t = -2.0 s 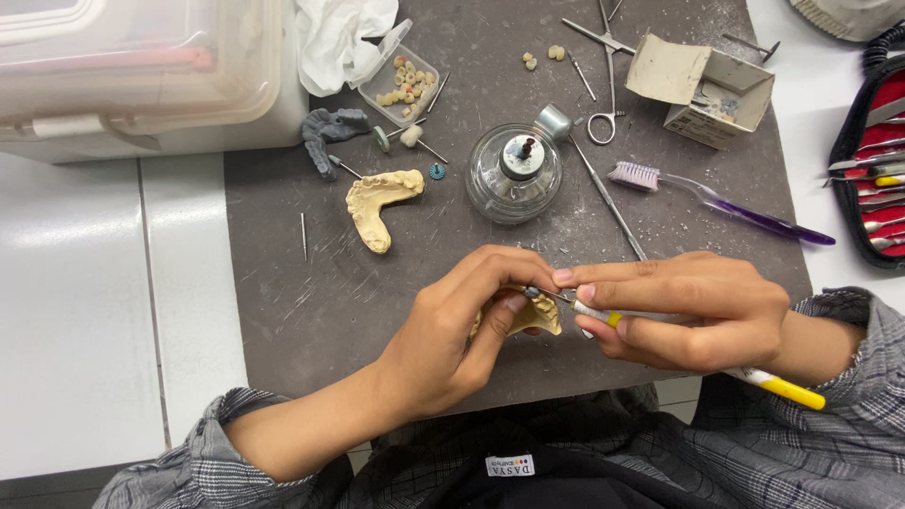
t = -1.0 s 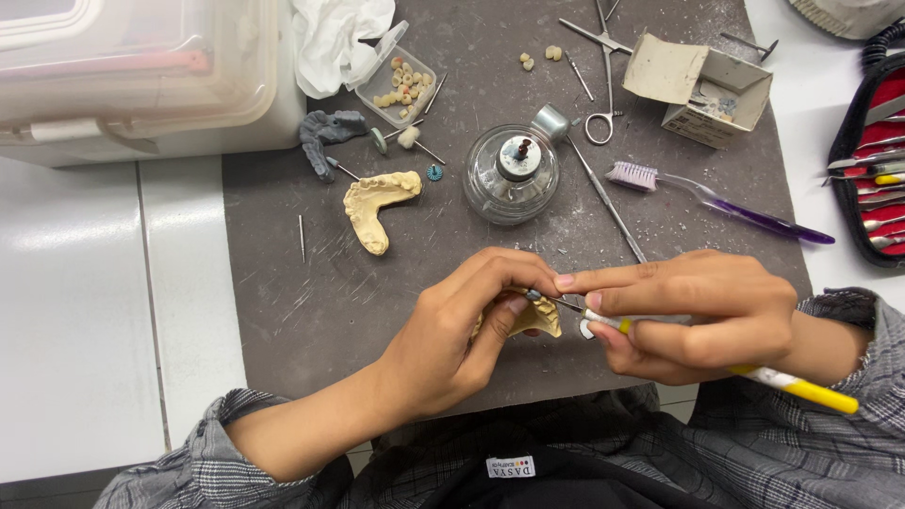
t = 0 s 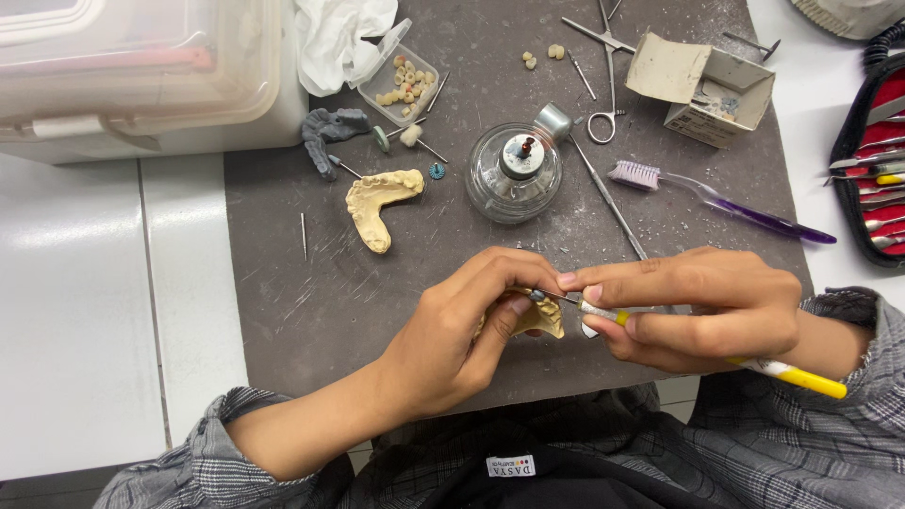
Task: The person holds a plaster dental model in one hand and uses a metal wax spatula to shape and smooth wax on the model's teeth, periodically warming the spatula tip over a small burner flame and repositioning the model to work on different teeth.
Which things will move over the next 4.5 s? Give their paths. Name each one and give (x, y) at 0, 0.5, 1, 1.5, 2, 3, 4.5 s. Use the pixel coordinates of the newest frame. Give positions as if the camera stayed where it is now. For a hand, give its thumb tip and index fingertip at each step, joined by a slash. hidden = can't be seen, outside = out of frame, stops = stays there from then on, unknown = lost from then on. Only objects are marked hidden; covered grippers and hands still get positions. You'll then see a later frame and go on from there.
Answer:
yellow plaster dental model with blue wax teeth: (534, 315) (533, 316) (524, 311) (525, 346) (541, 341) (490, 285) (506, 278)
yellow-handled craft knife: (696, 344) (691, 348) (742, 356) (695, 355) (707, 323) (673, 130) (611, 97)
metal wax spatula: (617, 213) (617, 213) (617, 213) (617, 213) (617, 213) (617, 213) (653, 92)
left hand: (524, 301)/(548, 286) (525, 301)/(546, 286) (531, 324)/(535, 266) (543, 343)/(521, 321) (561, 404)/(567, 253) (546, 329)/(503, 232) (539, 303)/(522, 249)
right hand: (594, 322)/(629, 321) (591, 322)/(629, 324) (645, 344)/(701, 324) (578, 366)/(617, 332) (582, 330)/(618, 303) (666, 165)/(717, 129) (645, 81)/(649, 80)

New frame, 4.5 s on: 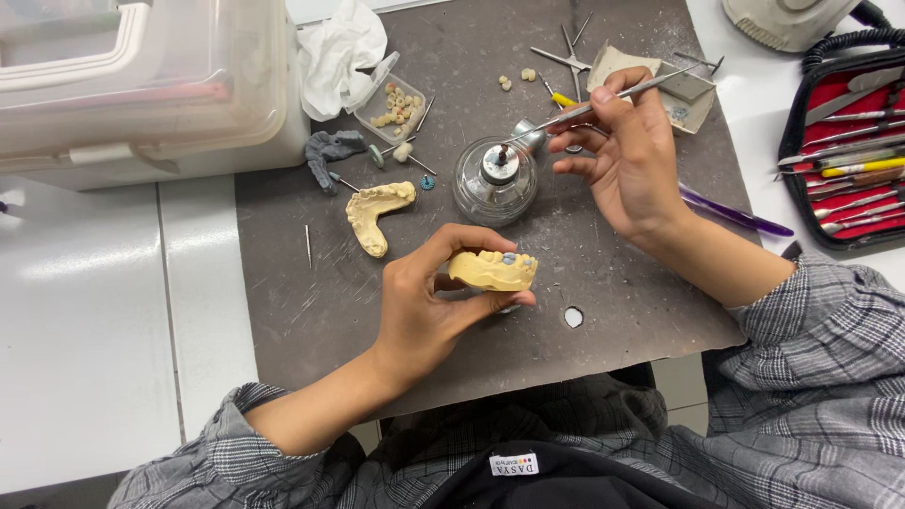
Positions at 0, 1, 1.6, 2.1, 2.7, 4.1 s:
yellow plaster dental model with blue wax teeth: (492, 270) (464, 258) (454, 255) (455, 255) (473, 268) (495, 279)
metal wax spatula: (608, 100) (612, 119) (610, 113) (603, 118) (579, 175) (673, 211)
left hand: (522, 290)/(505, 243) (498, 285)/(451, 216) (484, 279)/(443, 213) (485, 280)/(447, 214) (494, 299)/(468, 226) (526, 311)/(491, 232)
right hand: (607, 94)/(612, 93) (614, 126)/(617, 115) (615, 118)/(604, 111) (622, 115)/(625, 113) (571, 183)/(580, 167) (674, 218)/(711, 181)

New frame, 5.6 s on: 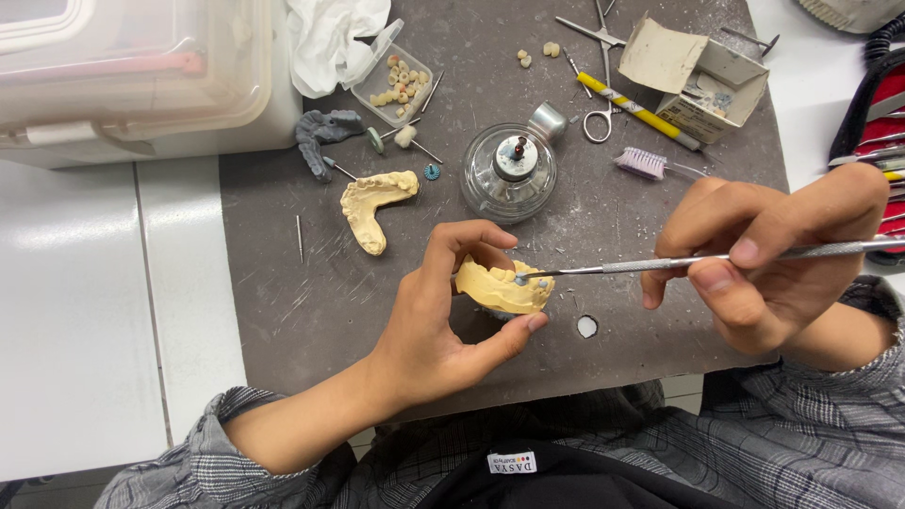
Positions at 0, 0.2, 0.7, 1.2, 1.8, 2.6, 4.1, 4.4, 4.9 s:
metal wax spatula: (721, 259) (723, 270) (688, 119) (677, 114) (719, 188) (704, 321) stops
left hand: (536, 323)/(500, 238) (538, 320)/(500, 238) (535, 314)/(499, 259) (519, 311)/(508, 289) (523, 306)/(505, 279) (527, 304)/(511, 275) (530, 304)/(511, 272) stops
right hand: (697, 252)/(762, 223) (703, 264)/(761, 237) (699, 117)/(719, 113) (691, 113)/(707, 107) (720, 189)/(750, 160) (680, 323)/(733, 313) (675, 330)/(710, 332) (674, 328)/(702, 333) (675, 329)/(699, 330)

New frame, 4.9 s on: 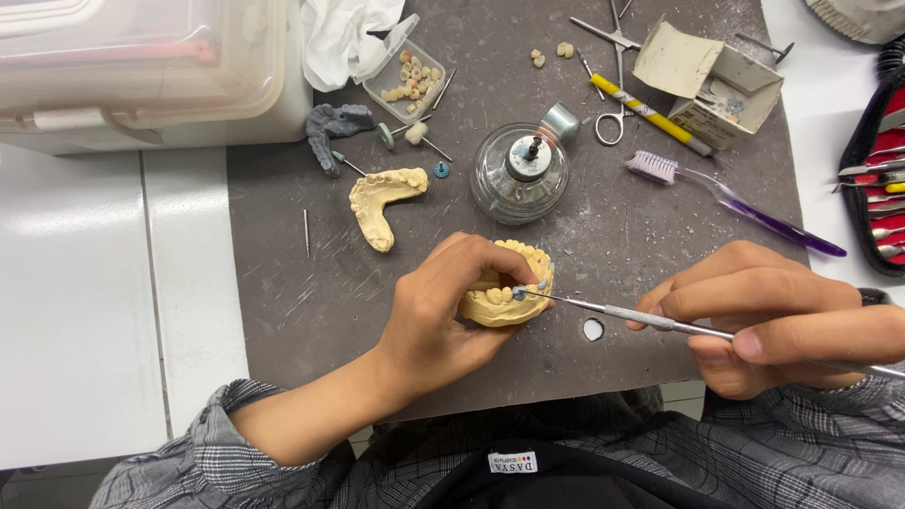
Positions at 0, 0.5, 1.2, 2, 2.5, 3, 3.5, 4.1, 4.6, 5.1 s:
metal wax spatula: (714, 332) (714, 341) (714, 341) (713, 340) (713, 339) (713, 345) (713, 345) (717, 326) (735, 146) (717, 129)
right hand: (684, 336)/(709, 338) (684, 344)/(696, 348) (685, 346)/(698, 344) (687, 341)/(699, 345) (682, 343)/(693, 345) (682, 345)/(696, 347) (682, 345)/(696, 347) (695, 335)/(715, 323) (756, 133)/(773, 145) (713, 130)/(745, 122)

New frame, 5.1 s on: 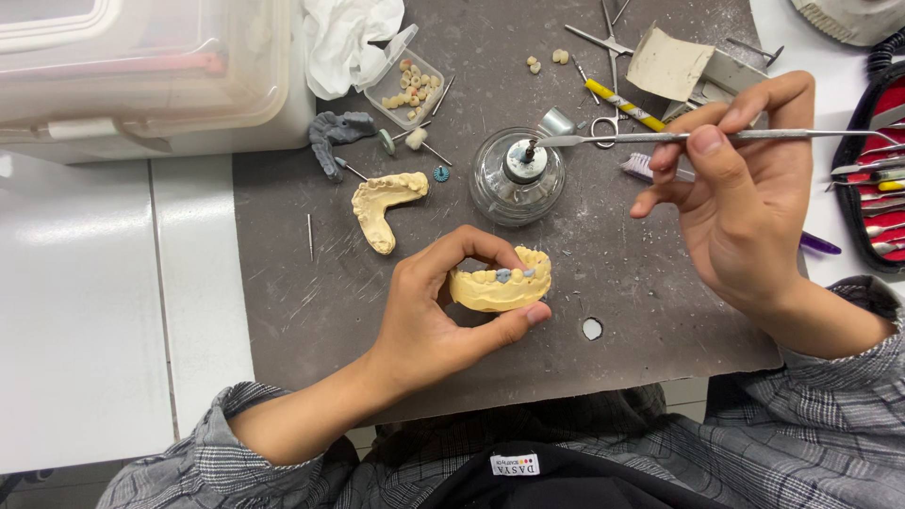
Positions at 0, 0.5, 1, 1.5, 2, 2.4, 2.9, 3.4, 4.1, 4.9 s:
yellow plaster dental model with blue wax teeth: (502, 284) (505, 288) (514, 279) (493, 259) (495, 262) (495, 261) (496, 262) (495, 262) (496, 272) (497, 276)
metal wax spatula: (711, 136) (693, 132) (691, 132) (717, 213) (715, 218) (715, 217) (715, 217) (715, 218) (704, 229) (697, 228)
left hand: (536, 315)/(512, 270) (539, 326)/(512, 260) (529, 325)/(478, 227) (517, 293)/(476, 213) (518, 297)/(477, 222) (518, 297)/(477, 222) (517, 299)/(479, 221) (516, 299)/(477, 221) (497, 301)/(480, 212) (500, 304)/(485, 217)
right hand: (708, 136)/(739, 129) (698, 130)/(715, 127) (698, 129)/(713, 128) (707, 206)/(748, 175) (696, 209)/(738, 181) (696, 209)/(735, 181) (695, 208)/(732, 181) (701, 211)/(742, 181) (689, 228)/(725, 195) (690, 229)/(719, 193)

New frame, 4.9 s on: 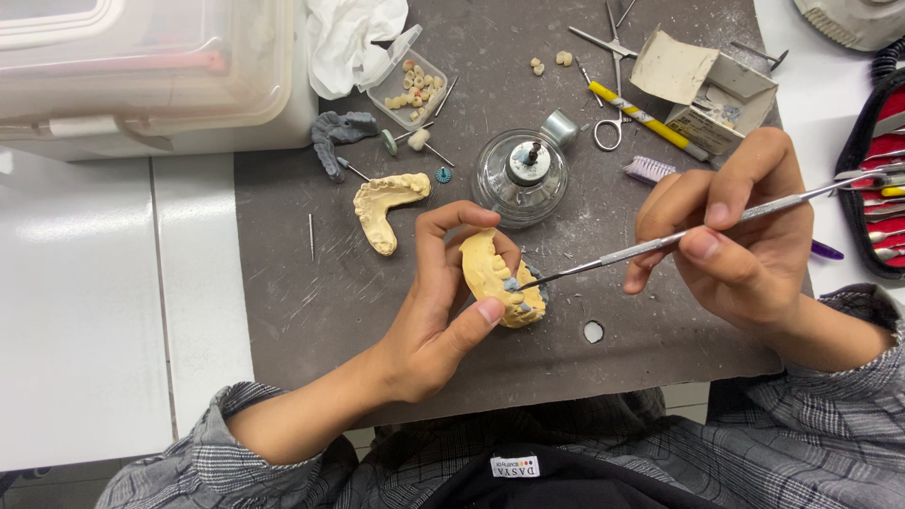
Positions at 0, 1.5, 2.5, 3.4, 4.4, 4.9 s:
metal wax spatula: (700, 232) (701, 230) (717, 233) stops
left hand: (501, 307)/(487, 219) (505, 312)/(486, 220) (516, 319)/(485, 232) (516, 317)/(485, 231) (515, 311)/(481, 229) (509, 308)/(485, 217)
right hand: (692, 233)/(722, 197) (700, 229)/(731, 194) (704, 224)/(743, 193) (705, 226)/(746, 198) (714, 221)/(757, 190) (712, 230)/(748, 196)

